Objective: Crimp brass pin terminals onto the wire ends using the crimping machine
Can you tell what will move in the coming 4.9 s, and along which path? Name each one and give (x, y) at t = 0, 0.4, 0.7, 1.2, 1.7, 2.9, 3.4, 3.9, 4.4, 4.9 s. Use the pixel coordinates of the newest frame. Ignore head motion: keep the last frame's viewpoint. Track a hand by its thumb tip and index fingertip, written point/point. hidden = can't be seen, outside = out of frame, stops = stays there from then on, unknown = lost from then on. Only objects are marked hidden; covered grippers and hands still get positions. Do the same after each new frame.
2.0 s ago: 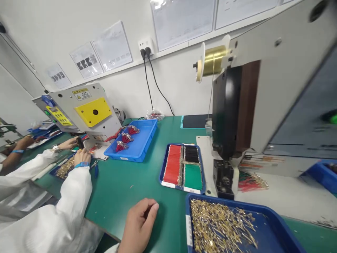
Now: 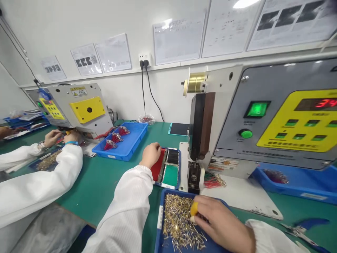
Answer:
brass pin terminal: hidden hidden hidden hidden hidden hidden hidden (197, 191) (200, 164) (198, 161)
bunch of short colored wires: hidden hidden hidden hidden hidden hidden hidden (183, 157) (189, 159) (190, 160)
left hand: (160, 146)/(161, 148) (157, 155)/(158, 157) (157, 154)/(158, 157) (173, 163)/(174, 166) (174, 163)/(174, 166) (171, 157)/(174, 159) (172, 157)/(173, 161) (180, 158)/(183, 160) (182, 158)/(188, 159) (182, 160)/(189, 160)
right hand: (195, 214)/(198, 220) (198, 208)/(199, 213) (196, 202)/(202, 213) (194, 208)/(204, 215) (195, 206)/(210, 216) (194, 206)/(209, 214) (195, 204)/(213, 213) (195, 195)/(202, 197) (204, 165)/(203, 167) (200, 161)/(200, 167)

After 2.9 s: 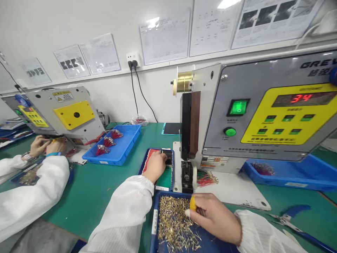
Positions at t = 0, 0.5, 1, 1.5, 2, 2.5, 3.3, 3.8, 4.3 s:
brass pin terminal: hidden hidden (188, 192) (191, 164) (188, 161) stops
left hand: (164, 158)/(167, 160) (165, 158)/(166, 162) (172, 159)/(175, 161) (173, 160)/(179, 159) stops
right hand: (186, 207)/(201, 214) (187, 205)/(205, 213) (186, 197)/(194, 198) (194, 165)/(194, 167) (190, 161)/(191, 167) (190, 160)/(193, 165) stops

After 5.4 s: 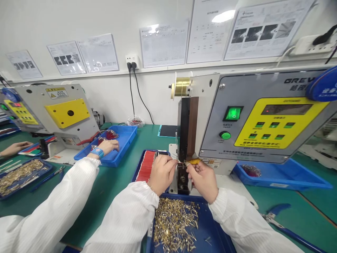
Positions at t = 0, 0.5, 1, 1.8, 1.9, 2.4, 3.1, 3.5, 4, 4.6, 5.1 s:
brass pin terminal: (184, 162) (194, 162) (202, 172) hidden hidden hidden hidden hidden hidden hidden hidden
bunch of short colored wires: (178, 161) (189, 162) (197, 175) hidden hidden hidden hidden hidden hidden hidden hidden
brass pin terminal: hidden hidden hidden hidden hidden (185, 211) (184, 202) (185, 203) (185, 197) stops
left hand: (174, 164)/(178, 162) (172, 163)/(175, 163) (172, 163)/(176, 163) (172, 164)/(177, 164) (173, 165)/(177, 165) (172, 166)/(176, 166) (145, 160)/(147, 160) (145, 157)/(147, 160) (161, 164)/(163, 168) (161, 167)/(163, 170) (160, 170)/(162, 172)
right hand: (186, 162)/(188, 168) (196, 162)/(200, 169) (205, 171)/(208, 176) (189, 218)/(194, 219) (189, 215)/(194, 219) (188, 209)/(191, 216) (188, 201)/(188, 207) (187, 201)/(192, 208) (189, 196)/(185, 197) (189, 196)/(191, 205) (189, 198)/(185, 199)

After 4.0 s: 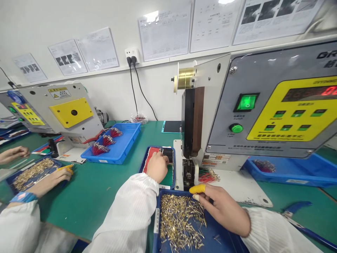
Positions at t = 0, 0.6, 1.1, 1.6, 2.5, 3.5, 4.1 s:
brass pin terminal: (192, 195) (192, 196) (193, 197) (193, 196) (192, 193) (192, 161) (192, 159)
right hand: (196, 194)/(191, 194) (196, 193)/(198, 203) (195, 195)/(192, 196) (195, 196)/(192, 196) (193, 193)/(194, 199) (192, 161)/(196, 165) (193, 158)/(195, 165)

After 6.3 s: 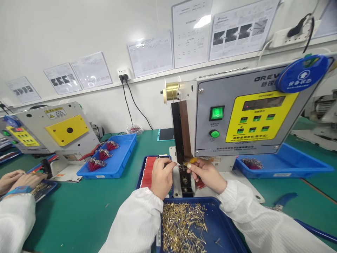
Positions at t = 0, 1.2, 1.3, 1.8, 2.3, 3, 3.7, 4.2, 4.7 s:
brass pin terminal: (185, 164) (184, 165) (185, 165) (184, 165) (184, 165) (185, 164) (209, 174) (206, 174) hidden
bunch of short colored wires: (177, 164) (178, 165) (178, 165) (177, 164) (177, 164) (178, 163) (203, 178) (201, 178) hidden
left hand: (170, 166)/(177, 164) (173, 167)/(177, 166) (173, 167)/(178, 166) (173, 167)/(177, 165) (174, 168)/(177, 166) (175, 168)/(178, 166) (176, 168)/(178, 171) stops
right hand: (187, 163)/(190, 168) (187, 163)/(190, 168) (187, 163)/(190, 168) (187, 165)/(192, 170) (188, 165)/(192, 170) (186, 163)/(191, 170) (212, 171)/(216, 176) (210, 172)/(213, 177) (205, 174)/(208, 180)

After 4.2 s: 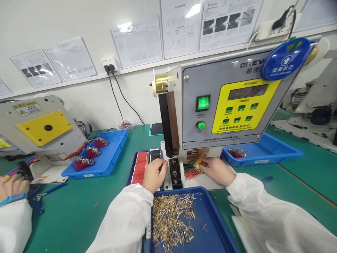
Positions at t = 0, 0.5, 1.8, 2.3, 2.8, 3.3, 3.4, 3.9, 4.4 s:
brass pin terminal: hidden hidden (188, 209) (185, 207) (184, 200) stops
left hand: (166, 163)/(167, 166) (166, 163)/(168, 166) (166, 163)/(168, 166) (160, 160)/(161, 161) (138, 161)/(140, 163) (144, 159)/(148, 159) (148, 160)/(153, 161) (152, 167)/(155, 169) (153, 163)/(155, 164)
right hand: (198, 164)/(201, 169) (193, 167)/(196, 172) (194, 212)/(197, 208) (190, 205)/(190, 207) (189, 200)/(185, 204) (186, 200)/(186, 203) (184, 202)/(187, 204) (183, 201)/(191, 205) (182, 201)/(192, 205)

